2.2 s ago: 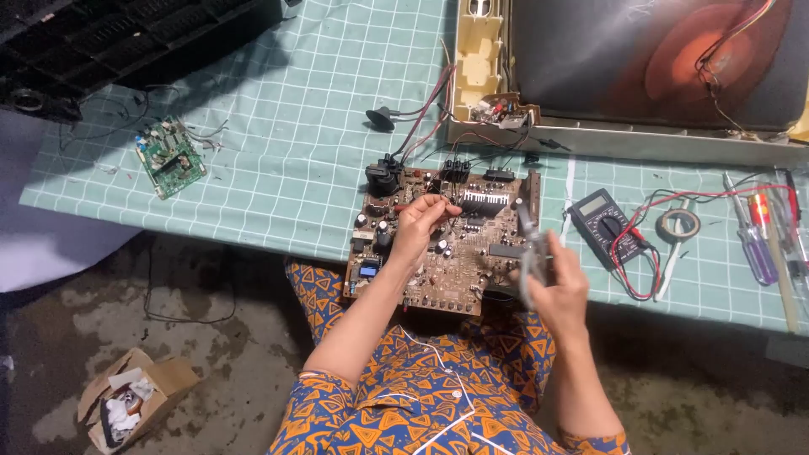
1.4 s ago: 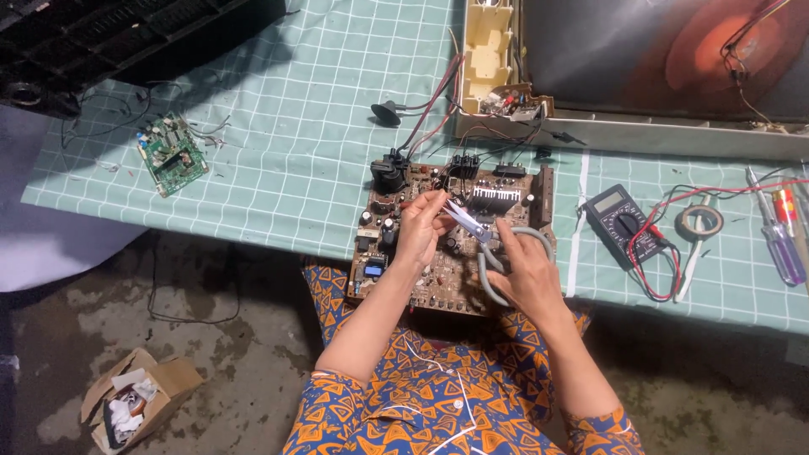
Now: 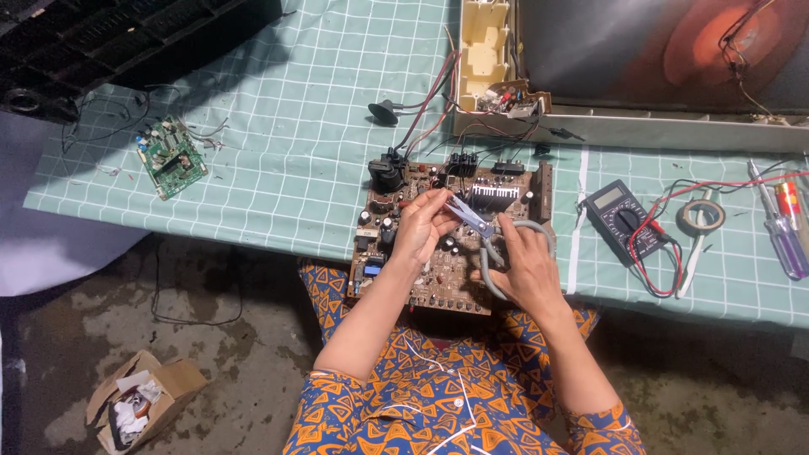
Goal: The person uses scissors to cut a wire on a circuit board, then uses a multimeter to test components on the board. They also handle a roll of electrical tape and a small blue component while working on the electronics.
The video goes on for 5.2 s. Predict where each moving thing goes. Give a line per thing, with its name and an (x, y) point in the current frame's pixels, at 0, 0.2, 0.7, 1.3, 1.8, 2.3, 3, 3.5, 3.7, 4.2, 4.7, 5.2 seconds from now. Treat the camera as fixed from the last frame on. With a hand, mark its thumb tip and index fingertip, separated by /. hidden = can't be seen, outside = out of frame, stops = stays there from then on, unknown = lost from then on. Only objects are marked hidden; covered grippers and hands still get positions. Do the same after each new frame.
right hand: (474, 274)/(502, 213) (474, 275)/(500, 215) (473, 273)/(500, 212) (484, 272)/(498, 215) (481, 270)/(500, 215) (481, 271)/(499, 216) (483, 269)/(499, 217) (479, 270)/(496, 218) (479, 271)/(495, 218) (481, 269)/(497, 219) (487, 265)/(499, 220) (487, 264)/(500, 220)

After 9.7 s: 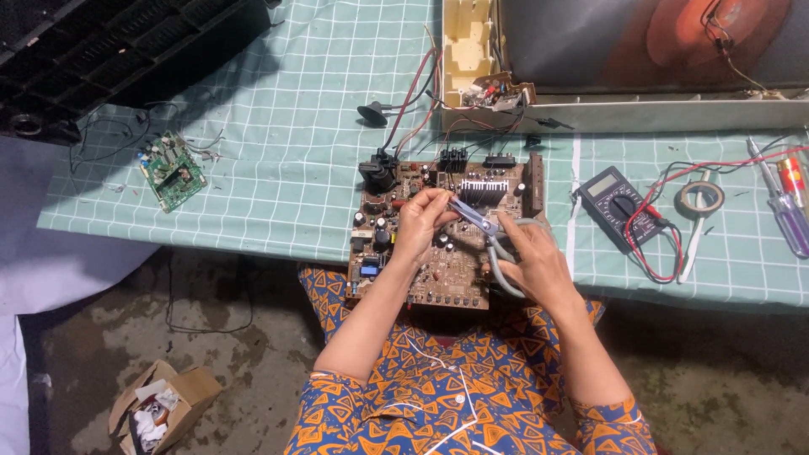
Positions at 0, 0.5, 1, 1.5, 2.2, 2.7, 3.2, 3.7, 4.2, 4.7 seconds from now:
gray-handled scissors: (494, 231) (494, 233) (495, 233) (495, 234) (498, 235) (501, 234) (500, 233) (487, 244) (484, 245) (491, 233)
thin black wire: (453, 196) (453, 198) (453, 198) (453, 198) (454, 198) (457, 198) (462, 196) (440, 198) (437, 191) (447, 195)
left hand: (445, 193)/(447, 191) (445, 194)/(447, 191) (445, 195)/(448, 193) (446, 196)/(449, 193) (444, 195)/(448, 193) (439, 192)/(445, 192) (460, 212)/(463, 196) (431, 195)/(431, 195) (425, 180)/(428, 176) (437, 188)/(439, 184)
right hand: (492, 263)/(500, 214) (495, 263)/(500, 218) (494, 262)/(500, 220) (496, 263)/(499, 221) (494, 262)/(500, 221) (485, 274)/(508, 216) (481, 272)/(506, 216) (474, 280)/(492, 226) (467, 282)/(488, 224) (474, 275)/(499, 211)

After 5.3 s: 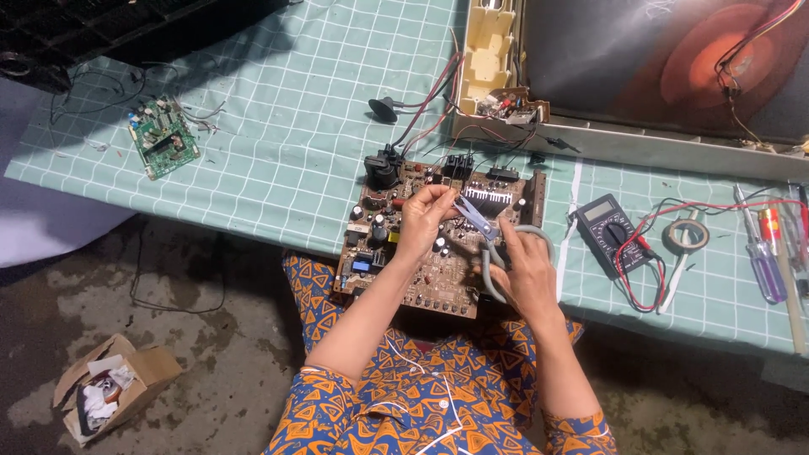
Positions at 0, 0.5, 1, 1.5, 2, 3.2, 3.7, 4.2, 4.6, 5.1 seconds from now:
gray-handled scissors: (493, 238) (496, 235) (495, 234) (496, 234) (496, 237) (576, 240) (573, 233) (519, 251) (484, 226) (486, 206)
left hand: (453, 192)/(453, 189) (454, 191)/(454, 188) (452, 190)/(453, 188) (453, 191)/(453, 188) (455, 190)/(454, 188) (452, 190)/(453, 188) (456, 193)/(455, 192) (442, 193)/(441, 171) (444, 196)/(456, 179) (451, 212)/(453, 205)
right hand: (482, 265)/(503, 219) (488, 262)/(504, 221) (491, 261)/(501, 221) (491, 262)/(502, 223) (491, 263)/(500, 222) (550, 246)/(587, 220) (561, 250)/(583, 228) (489, 273)/(520, 229) (464, 235)/(484, 200) (465, 213)/(488, 186)

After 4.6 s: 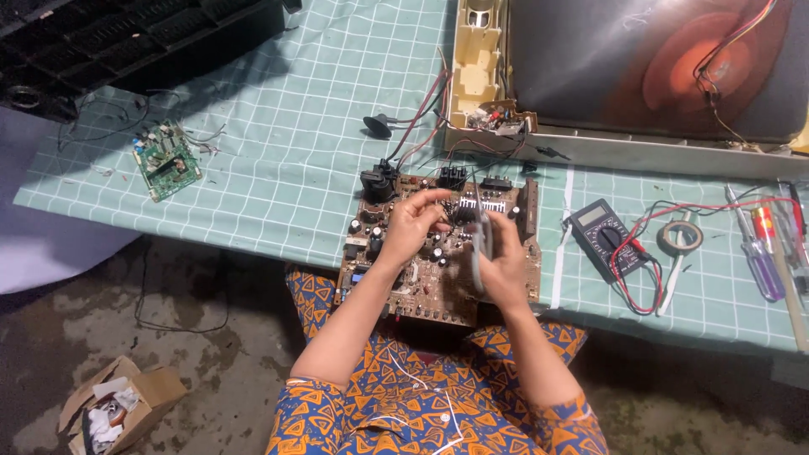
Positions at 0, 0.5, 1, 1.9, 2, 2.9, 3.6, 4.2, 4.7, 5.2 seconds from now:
gray-handled scissors: (480, 235) (481, 216) (568, 221) (565, 233) (565, 233) (565, 233) (565, 233) (565, 233) (565, 233) (563, 223)
thin black wire: (449, 210) (455, 220) (447, 208) (460, 207) (459, 206) (455, 196) (462, 204) stops
left hand: (440, 208)/(451, 191) (447, 223)/(450, 216) (441, 209)/(443, 208) (455, 203)/(455, 196) (455, 201)/(455, 196) (448, 184)/(450, 186) (456, 193)/(450, 183) (458, 204)/(459, 203) (454, 215)/(457, 213) (457, 209)/(460, 202)
right hand: (461, 245)/(479, 210) (462, 224)/(482, 196) (534, 227)/(569, 202) (465, 235)/(462, 210) (459, 228)/(454, 206) (454, 210)/(447, 227) (467, 214)/(466, 212) (474, 210)/(469, 215) (472, 219)/(471, 219) (561, 242)/(576, 229)

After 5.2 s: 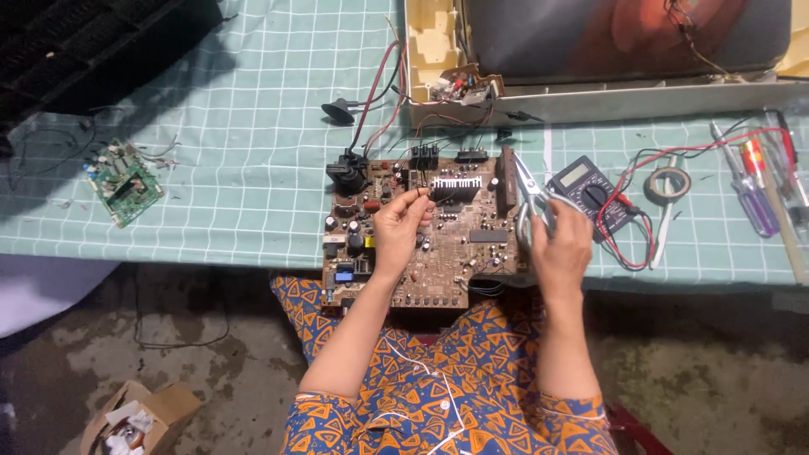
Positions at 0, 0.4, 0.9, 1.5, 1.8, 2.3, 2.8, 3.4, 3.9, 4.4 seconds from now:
gray-handled scissors: (536, 197) (555, 207) (468, 234) (456, 228) stops
thin black wire: (432, 195) (431, 198) (421, 194) (411, 190) (409, 188) (410, 190) stops
left hand: (424, 199)/(427, 190) (429, 205)/(425, 187) (407, 187)/(413, 187) (402, 185)/(406, 184) (400, 183)/(404, 182) (401, 185)/(406, 184) (401, 188)/(404, 186) stops
right hand: (536, 217)/(549, 202) (552, 235)/(573, 202) (449, 277)/(489, 205) (453, 255)/(467, 199) (453, 253)/(467, 199) (454, 252)/(465, 202) (449, 255)/(467, 206) (453, 259)/(468, 209) (456, 254)/(466, 208) (449, 263)/(464, 207)

